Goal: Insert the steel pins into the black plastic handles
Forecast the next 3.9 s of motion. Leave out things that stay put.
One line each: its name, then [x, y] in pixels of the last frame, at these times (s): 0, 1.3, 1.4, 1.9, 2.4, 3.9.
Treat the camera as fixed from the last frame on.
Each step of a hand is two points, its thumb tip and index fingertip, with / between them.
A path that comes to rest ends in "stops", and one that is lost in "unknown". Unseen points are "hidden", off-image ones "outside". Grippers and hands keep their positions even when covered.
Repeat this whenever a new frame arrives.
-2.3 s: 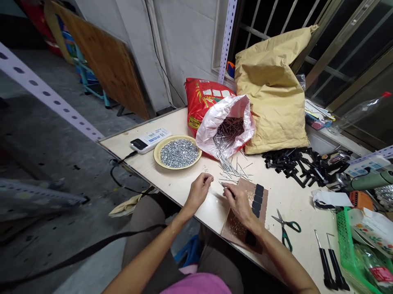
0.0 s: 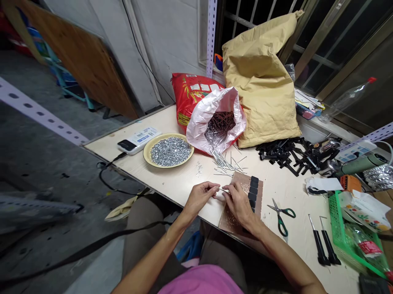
steel pin with black handle: [223, 190] [253, 198] [258, 187] [251, 210] [252, 213] hidden
left hand: [219, 187]/[220, 187] [232, 207]/[240, 194] [232, 207]/[241, 194] [231, 207]/[241, 194] [230, 206]/[239, 195] [240, 200]/[246, 189]
right hand: [224, 192]/[221, 191] [256, 202]/[250, 204] [258, 197]/[253, 200] [255, 205]/[251, 207] [251, 217]/[248, 219] [264, 163]/[261, 162]

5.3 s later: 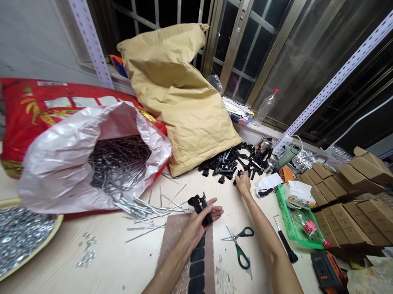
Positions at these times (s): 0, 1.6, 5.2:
bunch of black plastic handles: [200, 207] [197, 203] [108, 247]
left hand: [215, 203]/[215, 200] [212, 203]/[209, 200] [133, 250]/[133, 244]

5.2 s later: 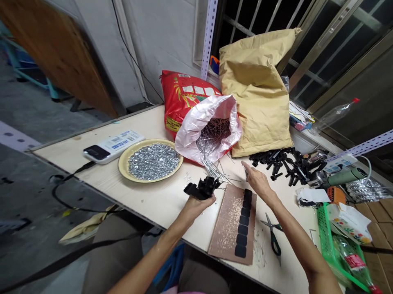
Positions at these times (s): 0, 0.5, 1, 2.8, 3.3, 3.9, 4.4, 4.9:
bunch of black plastic handles: [203, 189] [211, 193] [206, 192] [218, 194] [224, 198] [231, 185] [235, 179] [233, 180]
left hand: [215, 197]/[212, 193] [220, 201]/[222, 195] [210, 200]/[210, 195] [221, 201]/[221, 201] [216, 202]/[222, 197] [234, 196]/[235, 192] [233, 185]/[233, 176] [235, 190]/[236, 177]
right hand: [250, 176]/[241, 166] [230, 186]/[234, 178] [239, 179]/[239, 183] [237, 179]/[235, 179] [224, 192]/[227, 192] [233, 183]/[227, 182] [238, 182]/[235, 173] [234, 186]/[233, 173]

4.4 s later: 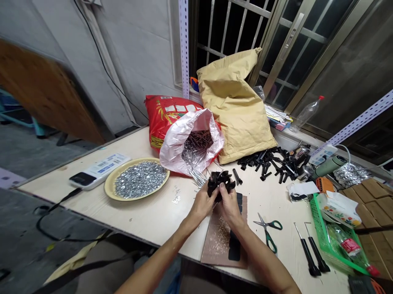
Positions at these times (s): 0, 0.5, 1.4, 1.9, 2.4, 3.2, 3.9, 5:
bunch of black plastic handles: [220, 182] [219, 184] [219, 193] [212, 184] [208, 189] stops
steel pin with black handle: hidden hidden hidden hidden [201, 214] [198, 218] [194, 207] [194, 207]
steel pin with black handle: hidden hidden hidden hidden hidden hidden [221, 214] [211, 220]
left hand: [219, 188]/[219, 180] [221, 192]/[222, 180] [228, 199]/[227, 178] [214, 186]/[213, 186] [200, 193]/[203, 196] [203, 197]/[202, 207] [196, 226]/[197, 229] [209, 217]/[206, 218]
right hand: [221, 184]/[219, 176] [216, 188]/[218, 176] [216, 192]/[223, 177] [207, 196]/[210, 187] unknown

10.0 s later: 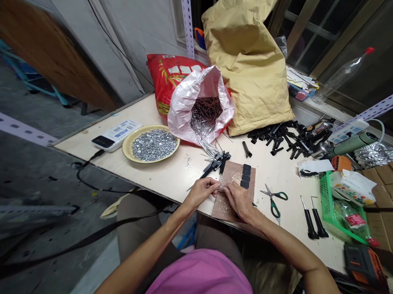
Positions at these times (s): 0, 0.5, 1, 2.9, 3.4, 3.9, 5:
steel pin with black handle: [223, 188] [224, 189] [223, 186] [256, 212] hidden hidden hidden
steel pin with black handle: hidden hidden hidden hidden hidden [225, 157] [216, 151]
left hand: [223, 185]/[220, 187] [222, 183]/[219, 185] [221, 181]/[218, 185] [224, 197]/[234, 184] [229, 202]/[236, 193] [185, 168]/[189, 164] [197, 160]/[194, 165]
right hand: [224, 188]/[223, 192] [222, 188]/[219, 189] [225, 185]/[222, 187] [260, 217]/[257, 220] [321, 265]/[314, 260] [218, 176]/[221, 180] [215, 161]/[204, 160]

